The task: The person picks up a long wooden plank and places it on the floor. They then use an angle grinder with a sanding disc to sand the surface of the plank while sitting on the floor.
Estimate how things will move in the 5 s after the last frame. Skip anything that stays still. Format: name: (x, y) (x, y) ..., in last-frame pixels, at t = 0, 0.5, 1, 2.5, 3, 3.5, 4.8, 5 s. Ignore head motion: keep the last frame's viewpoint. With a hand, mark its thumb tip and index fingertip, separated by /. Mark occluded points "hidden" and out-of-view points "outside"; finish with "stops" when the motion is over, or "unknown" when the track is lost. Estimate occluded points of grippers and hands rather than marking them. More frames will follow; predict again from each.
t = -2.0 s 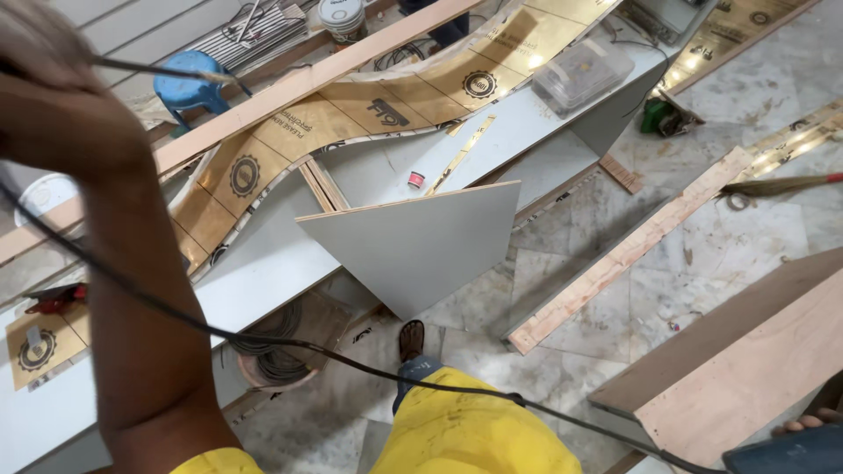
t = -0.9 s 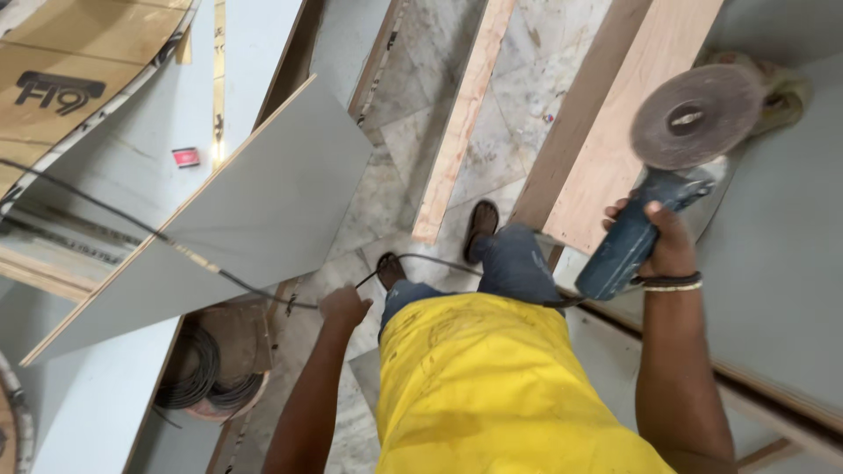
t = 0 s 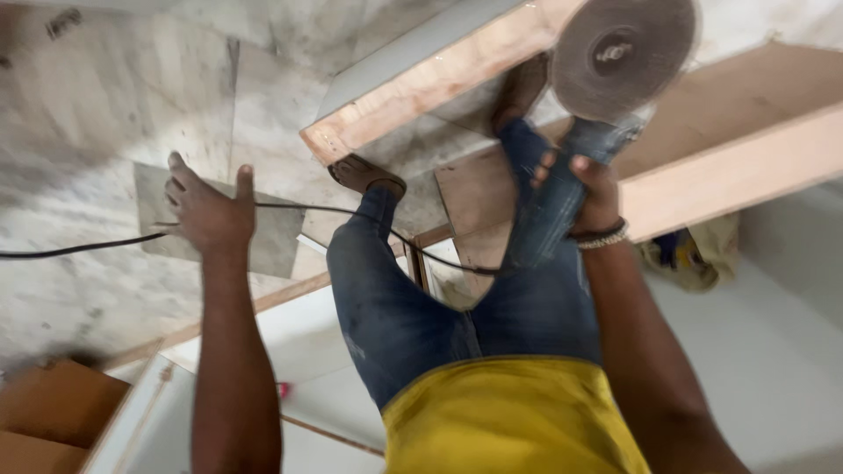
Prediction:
angle grinder with orange sanding disc: (586, 145) (567, 115) (540, 122) (513, 156) (495, 136) (379, 185) (303, 218) (301, 214)
long wooden plank: (527, 33) (471, 91) (483, 84) (499, 115) stops
black power cord: (165, 234) (234, 277) stops
left hand: (250, 174)/(173, 162) (249, 168)/(235, 162) (239, 189)/(264, 195) (456, 200)/(444, 155) (527, 210)/(493, 172) (494, 244)/(444, 191) (407, 251)/(357, 221) (399, 245)/(343, 223)
right hand: (579, 155)/(557, 145) (578, 97)/(547, 81) (551, 140)/(526, 119) (519, 177)/(497, 141) (497, 166)/(499, 148) (424, 260)/(393, 203) (345, 264)/(334, 222) (353, 259)/(336, 220)

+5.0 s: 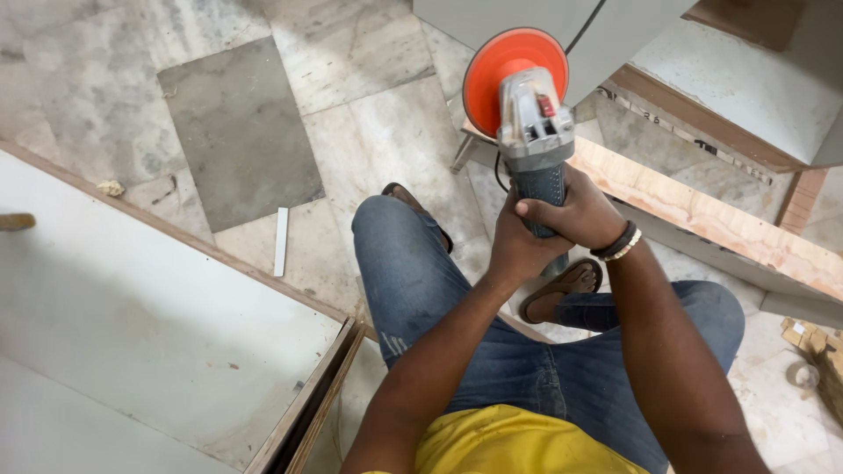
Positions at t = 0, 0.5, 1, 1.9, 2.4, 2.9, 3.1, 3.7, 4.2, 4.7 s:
angle grinder with orange sanding disc: (535, 142) (538, 134) (504, 134) (507, 120) (481, 115) (469, 118) (466, 115) (464, 132) stops
black power cord: (498, 169) (498, 169) (498, 169) (498, 169) (538, 64) (658, 140) (744, 135) (778, 130) (826, 135) (841, 140)
left hand: (577, 234)/(547, 181) (574, 225)/(544, 176) (549, 205)/(526, 170) (543, 187)/(514, 157) (528, 183)/(509, 150) (519, 186)/(510, 166) (509, 190)/(502, 173) (505, 194)/(492, 175) stops
right hand: (522, 210)/(525, 178) (572, 179)/(535, 163) (530, 250)/(536, 242) (535, 170)/(505, 161) (484, 149)/(482, 123) (637, 161)/(604, 173) (727, 158)/(684, 165) (755, 160)/(718, 185) (807, 178)/(772, 223) (824, 188)/(791, 236)

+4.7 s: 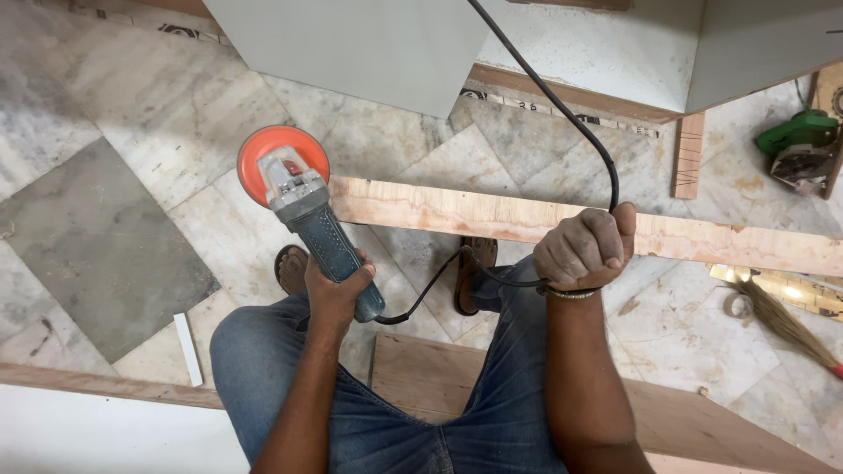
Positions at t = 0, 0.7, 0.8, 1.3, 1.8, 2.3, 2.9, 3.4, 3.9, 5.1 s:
angle grinder with orange sanding disc: (306, 217) (356, 192) (349, 188) (335, 196) (338, 193) (337, 198) (344, 209) (360, 198) (345, 200) (360, 212)
black power cord: (614, 182) (369, 185) (362, 189) (344, 185) (354, 186) (352, 192) (354, 191) (377, 185) (360, 185) (369, 198)
left hand: (370, 266)/(353, 248) (402, 239)/(381, 217) (399, 235)/(381, 216) (389, 238)/(377, 221) (390, 237)/(374, 217) (389, 238)/(379, 224) (398, 244)/(390, 228) (416, 239)/(400, 223) (400, 234)/(389, 221) (417, 250)/(405, 235)
right hand: (633, 208)/(618, 264) (378, 240)/(380, 196) (371, 238)/(372, 183) (361, 236)/(352, 183) (364, 231)/(356, 180) (363, 233)/(351, 185) (372, 241)/(359, 193) (384, 236)/(373, 186) (373, 233)/(359, 187) (387, 249)/(373, 201)

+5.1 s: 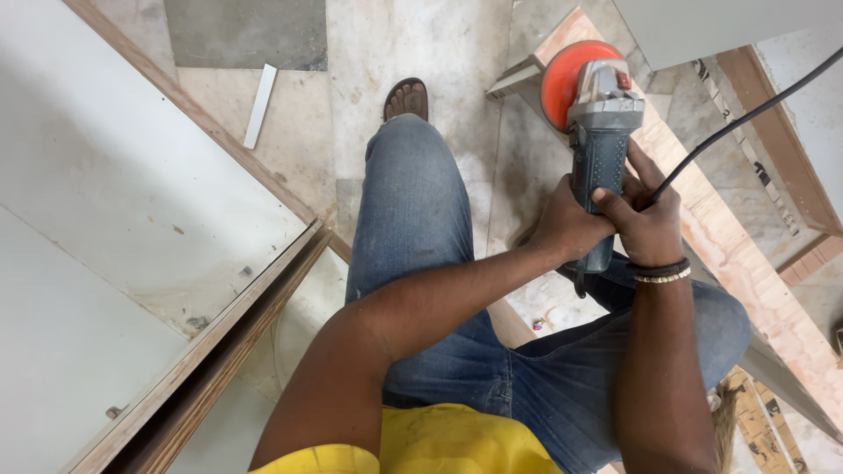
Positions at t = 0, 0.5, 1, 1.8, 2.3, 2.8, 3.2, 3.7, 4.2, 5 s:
angle grinder with orange sanding disc: (601, 138) (602, 110) (586, 131) (607, 110) (582, 132) (611, 146) (639, 134) (618, 108) (578, 100) (588, 133)
long wooden plank: (738, 263) (738, 263) (738, 263) (738, 263) (738, 263) (738, 263) (738, 263) (776, 293) (769, 262) (749, 255)
black power cord: (695, 151) (693, 133) (683, 140) (693, 130) (675, 139) (704, 166) (719, 169) (740, 188) (706, 203) (702, 196)
left hand: (624, 220)/(618, 195) (626, 194)/(623, 168) (613, 211)/(606, 185) (629, 191)/(616, 164) (608, 210)/(591, 179) (631, 230)/(601, 188) (650, 222)/(617, 175) (628, 207)/(603, 156) (591, 190)/(581, 162) (601, 209)/(587, 185)
right hand: (597, 196)/(622, 138) (599, 174)/(627, 114) (585, 191)/(610, 130) (605, 170)/(631, 110) (582, 190)/(606, 131) (601, 209)/(634, 150) (648, 183)/(658, 148) (723, 181)/(709, 175) (720, 196)/(711, 187) (715, 194)/(712, 184)

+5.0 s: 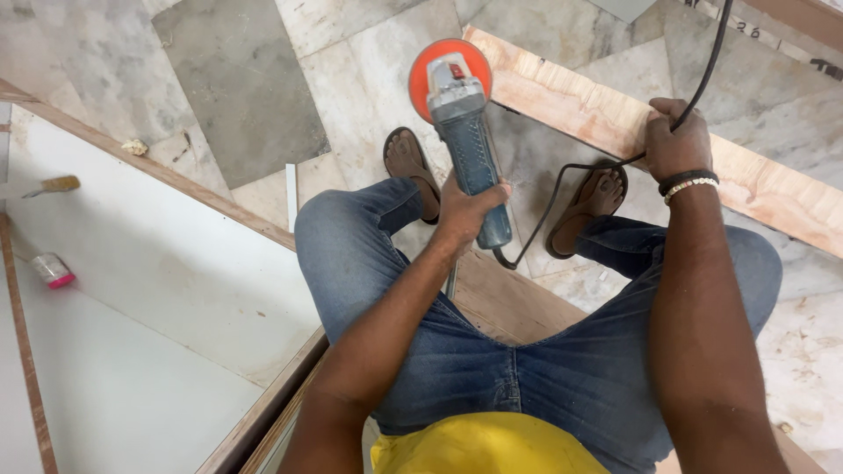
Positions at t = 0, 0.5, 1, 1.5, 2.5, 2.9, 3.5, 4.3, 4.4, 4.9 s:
angle grinder with orange sanding disc: (462, 132) (513, 145) (510, 136) (431, 124) outside (750, 197) (536, 140) (512, 144) (514, 144) (530, 151)
long wooden plank: (718, 165) (727, 151) (764, 170) stops
black power cord: (685, 116) (736, 108) (832, 96) (565, 80) (448, 134) (482, 136) stops
left hand: (506, 190)/(493, 172) (542, 217)/(526, 186) (541, 213)/(522, 178) (487, 247)/(461, 183) (475, 199)/(463, 174) (476, 189)/(482, 160) (559, 254)/(563, 226) (554, 243)/(563, 222) (555, 245)/(564, 226) (561, 255)/(570, 239)
right hand: (656, 117)/(657, 106) (702, 104)/(689, 101) (814, 84)/(774, 96) (524, 133)/(523, 119) outside/(829, 233) (704, 222)/(701, 189) (513, 188)/(521, 178) (492, 190)/(504, 170) (493, 191)/(504, 172) (504, 197)/(517, 177)

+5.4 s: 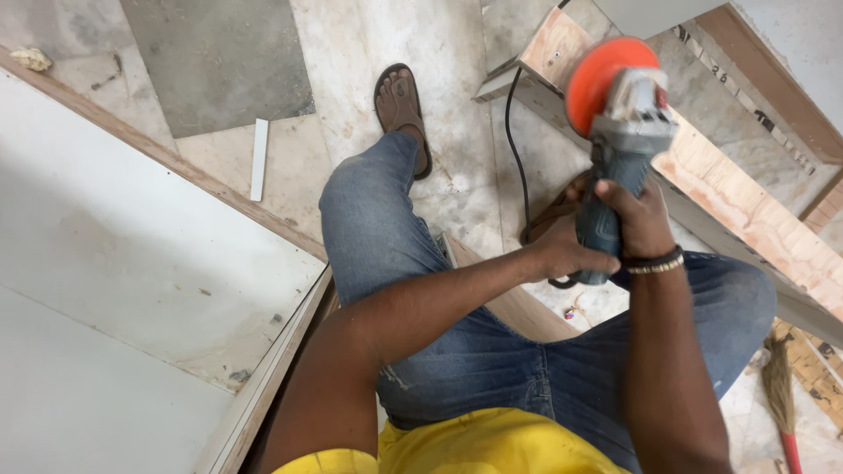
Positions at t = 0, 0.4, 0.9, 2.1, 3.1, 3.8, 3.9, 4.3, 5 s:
angle grinder with orange sanding disc: (623, 151) (580, 128) (585, 141) (598, 117) (595, 98) (679, 158) (716, 176) (723, 208) (635, 166)
long wooden plank: (757, 217) (757, 217) (757, 217) (757, 217) (757, 217) (757, 217) (757, 217) (761, 225) (766, 175)
left hand: (615, 265)/(615, 243) (603, 232)/(602, 220) (605, 243)/(604, 226) (609, 224)/(605, 210) (608, 202)/(606, 193) (640, 268)/(632, 236) (631, 233)/(608, 191) (566, 6)/(538, 19) (533, 12)/(518, 25)
right hand: (600, 184)/(592, 167) (565, 158)/(561, 143) (569, 170)/(565, 159) (583, 146)/(577, 135) (582, 125)/(577, 116) (662, 185)/(640, 174) (702, 206)/(676, 190) (707, 232)/(690, 211) (613, 194)/(604, 178)

